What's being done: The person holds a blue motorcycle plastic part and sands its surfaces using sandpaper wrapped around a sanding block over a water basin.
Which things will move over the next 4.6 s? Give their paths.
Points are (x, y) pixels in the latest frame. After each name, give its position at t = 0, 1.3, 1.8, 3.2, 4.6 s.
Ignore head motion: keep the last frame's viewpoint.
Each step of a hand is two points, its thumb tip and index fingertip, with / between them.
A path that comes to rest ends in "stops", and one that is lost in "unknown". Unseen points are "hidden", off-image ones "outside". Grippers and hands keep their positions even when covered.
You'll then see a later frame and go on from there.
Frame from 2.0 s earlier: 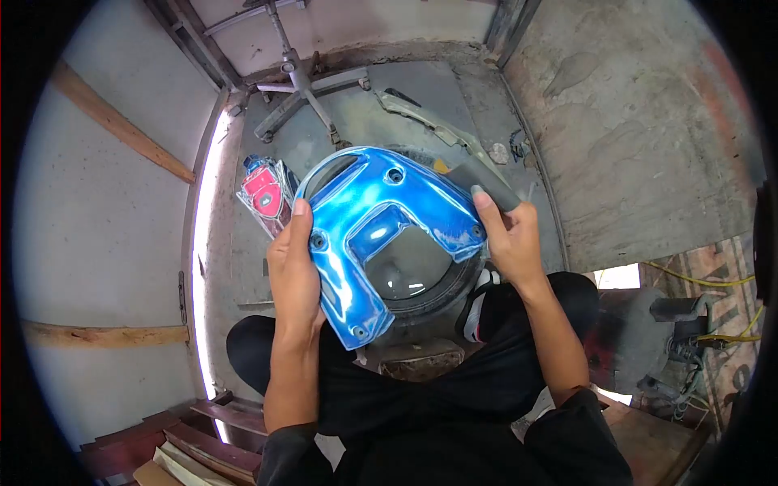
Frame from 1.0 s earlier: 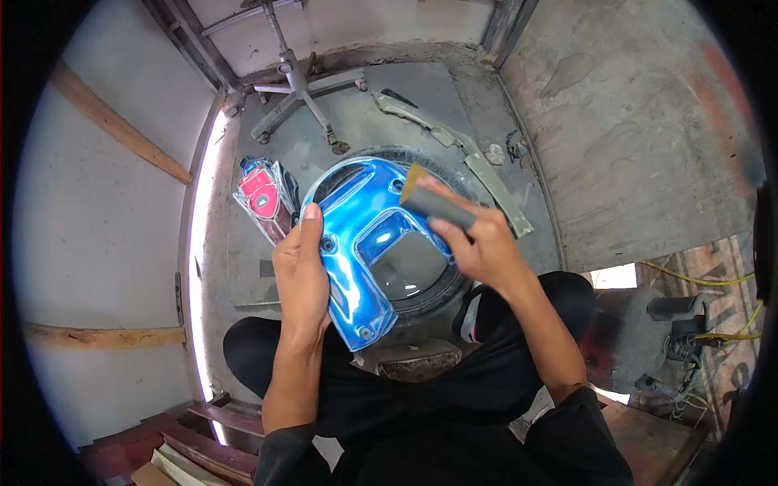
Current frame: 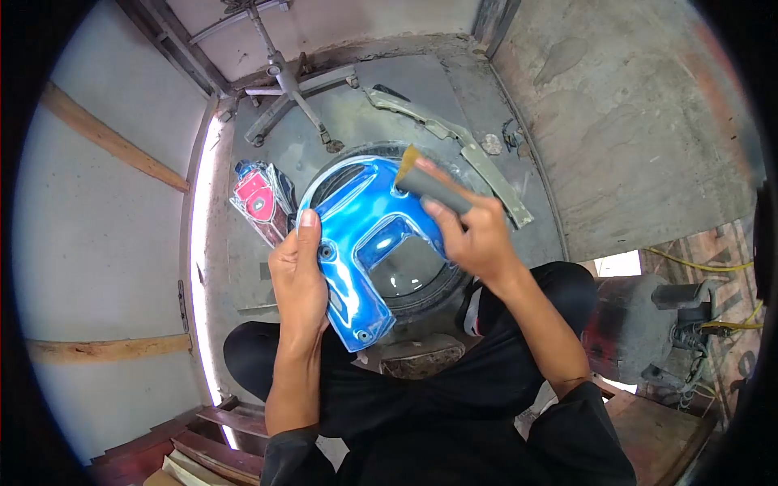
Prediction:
blue motorcycle plastic cover: (366, 215) (331, 204) (329, 201) (341, 207) (374, 232)
gray sandpaper wrapped around sanding block: (432, 186) (466, 179) (414, 216) (432, 189) (428, 189)
left hand: (306, 214)/(341, 222) (271, 207)/(305, 210) (269, 213)/(302, 210) (282, 213)/(316, 216) (331, 221)/(357, 234)
right hand: (429, 213)/(417, 175) (464, 182)/(479, 234) (412, 242)/(398, 217) (428, 212)/(421, 180) (420, 224)/(413, 193)

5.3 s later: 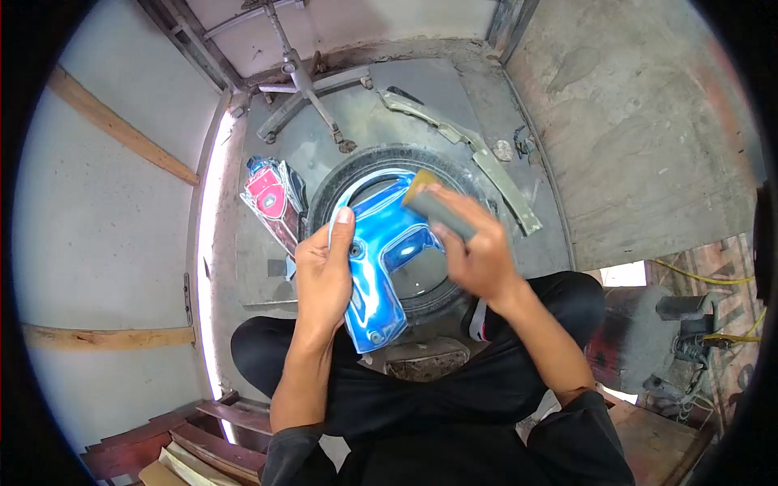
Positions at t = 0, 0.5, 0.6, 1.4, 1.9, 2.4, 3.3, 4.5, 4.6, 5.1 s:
gray sandpaper wrapped around sanding block: (438, 208) (442, 200) (439, 206) (432, 221) (441, 205) (447, 197) (435, 214) (446, 223) (452, 209) (454, 204)
right hand: (436, 225)/(432, 199) (434, 229)/(429, 209) (437, 226)/(431, 209) (429, 238)/(420, 221) (440, 223)/(435, 201) (441, 226)/(436, 204) (429, 236)/(426, 207) (437, 230)/(431, 211) (436, 227)/(431, 205) (438, 227)/(437, 201)

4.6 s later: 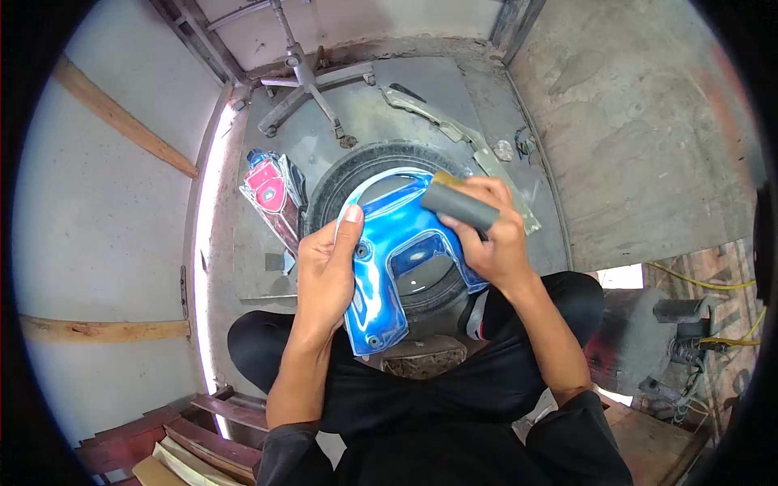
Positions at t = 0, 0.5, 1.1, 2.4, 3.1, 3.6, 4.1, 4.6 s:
gray sandpaper wrapped around sanding block: (458, 204) (461, 199) (460, 204) (470, 190) (451, 213) (443, 228) (448, 222) (455, 214)

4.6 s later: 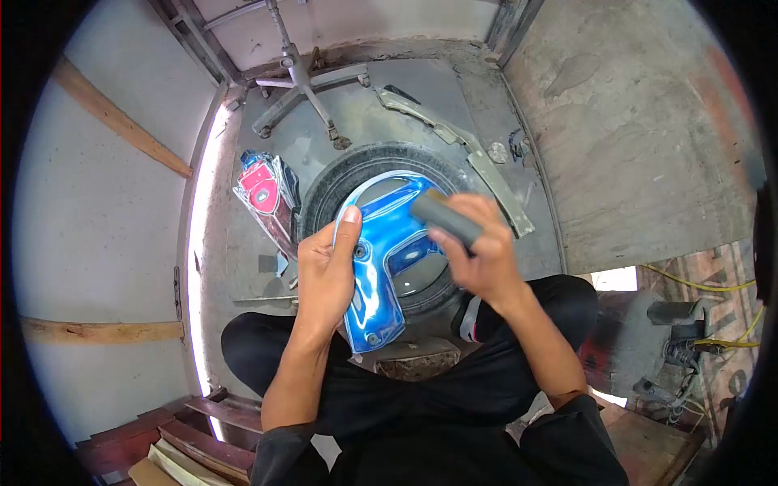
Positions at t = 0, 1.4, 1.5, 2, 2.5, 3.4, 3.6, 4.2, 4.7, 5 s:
gray sandpaper wrapped around sanding block: (446, 217) (454, 202) (455, 204) (458, 200) (462, 204) (446, 223) (440, 224) (465, 195) (458, 199) (465, 195)
right hand: (434, 234)/(432, 212) (439, 221)/(439, 199) (445, 213)/(448, 189) (445, 216)/(445, 195) (448, 220)/(448, 198) (439, 230)/(436, 210) (435, 234)/(433, 214) (446, 218)/(445, 198) (436, 228)/(432, 206) (444, 221)/(444, 200)

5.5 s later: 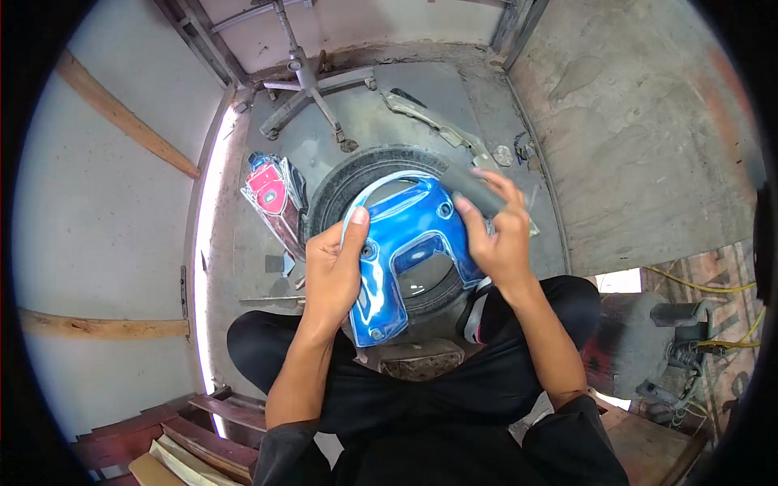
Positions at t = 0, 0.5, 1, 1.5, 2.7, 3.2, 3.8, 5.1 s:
blue motorcycle plastic cover: (397, 230) (403, 234) (413, 238) (413, 237) (408, 239) (407, 237) (407, 227) (383, 261)
gray sandpaper wrapped around sanding block: (473, 192) (466, 200) (463, 199) (454, 214) (443, 220) (443, 209) (464, 186) (419, 249)
left hand: (359, 212)/(387, 233) (397, 236)/(392, 249) (410, 252)/(400, 252) (419, 245)/(405, 257) (420, 239)/(406, 253) (413, 239)/(397, 253) (399, 230)/(391, 248) (360, 245)/(381, 264)
right hand: (451, 217)/(451, 196) (451, 213)/(448, 183) (451, 218)/(447, 198) (444, 228)/(437, 205) (437, 236)/(426, 219) (438, 228)/(428, 210) (457, 198)/(450, 193) (415, 267)/(402, 236)

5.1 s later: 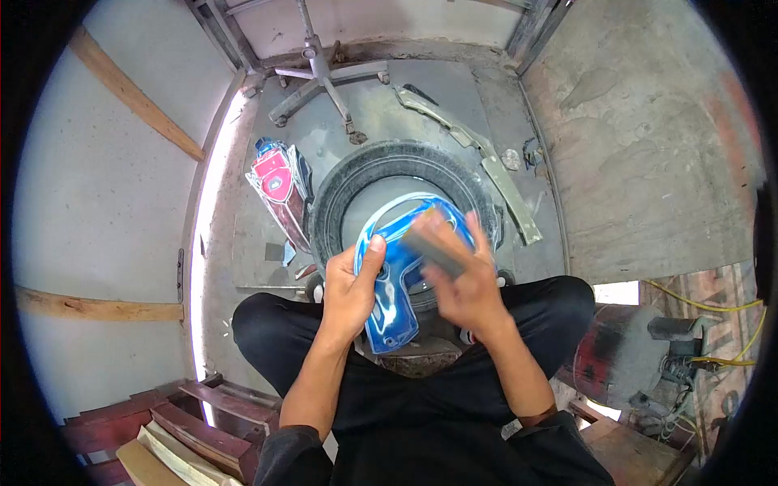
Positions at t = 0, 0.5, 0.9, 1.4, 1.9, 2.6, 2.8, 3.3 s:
blue motorcycle plastic cover: (396, 255) (418, 255) (415, 261) stops
gray sandpaper wrapped around sanding block: (434, 245) (466, 231) (439, 260) (435, 263) (438, 259) (447, 250) (454, 247) (445, 271)
left hand: (374, 237)/(394, 258) (395, 243)/(408, 264) (408, 248)/(403, 271) (393, 245)/(394, 272) (393, 245)/(394, 271) (393, 249)/(394, 277) (398, 249)/(396, 278) (390, 249)/(400, 275)
right hand: (428, 263)/(418, 231) (458, 244)/(461, 222) (428, 271)/(427, 251) (435, 268)/(425, 255) (441, 269)/(427, 248) (427, 273)/(433, 242) (431, 264)/(439, 233) (439, 278)/(426, 247)

